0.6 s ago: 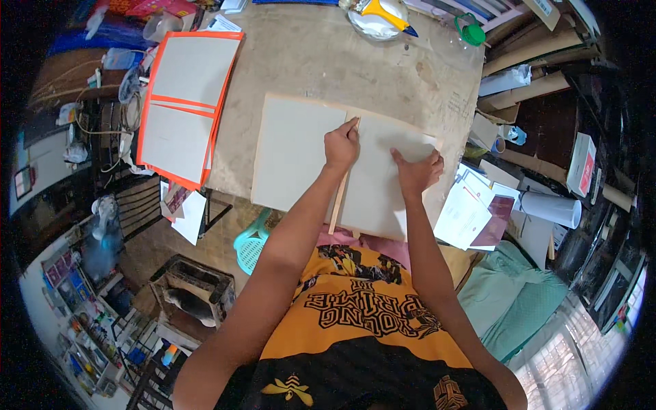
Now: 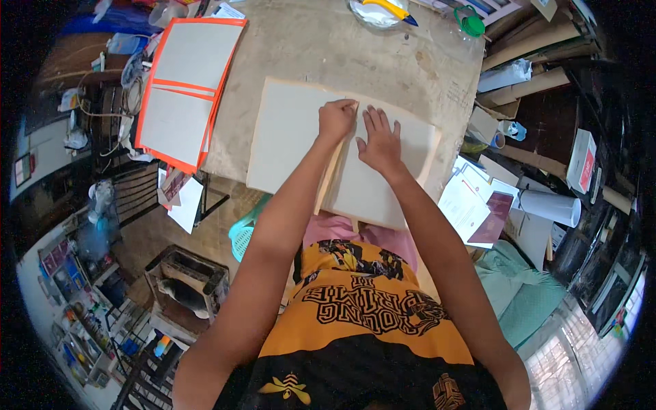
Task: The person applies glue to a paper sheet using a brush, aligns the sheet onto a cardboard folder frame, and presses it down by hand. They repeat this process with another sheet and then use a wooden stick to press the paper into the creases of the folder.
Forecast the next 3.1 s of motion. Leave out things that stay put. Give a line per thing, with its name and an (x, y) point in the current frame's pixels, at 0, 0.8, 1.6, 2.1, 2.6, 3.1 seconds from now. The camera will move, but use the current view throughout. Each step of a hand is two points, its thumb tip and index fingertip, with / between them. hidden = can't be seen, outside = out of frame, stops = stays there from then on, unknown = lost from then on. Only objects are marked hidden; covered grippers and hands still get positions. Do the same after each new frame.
thin wooden stick: (333, 164) hidden hidden (222, 145) stops
left hand: (350, 106)/(352, 101) (324, 208)/(324, 199) (251, 132)/(243, 121) (341, 139)/(346, 110) (290, 178)/(278, 144) (289, 178)/(276, 144)
right hand: (360, 141)/(368, 113) (335, 186)/(333, 155) (360, 158)/(376, 129) (363, 169)/(387, 134) (379, 190)/(397, 167) (380, 192)/(397, 168)

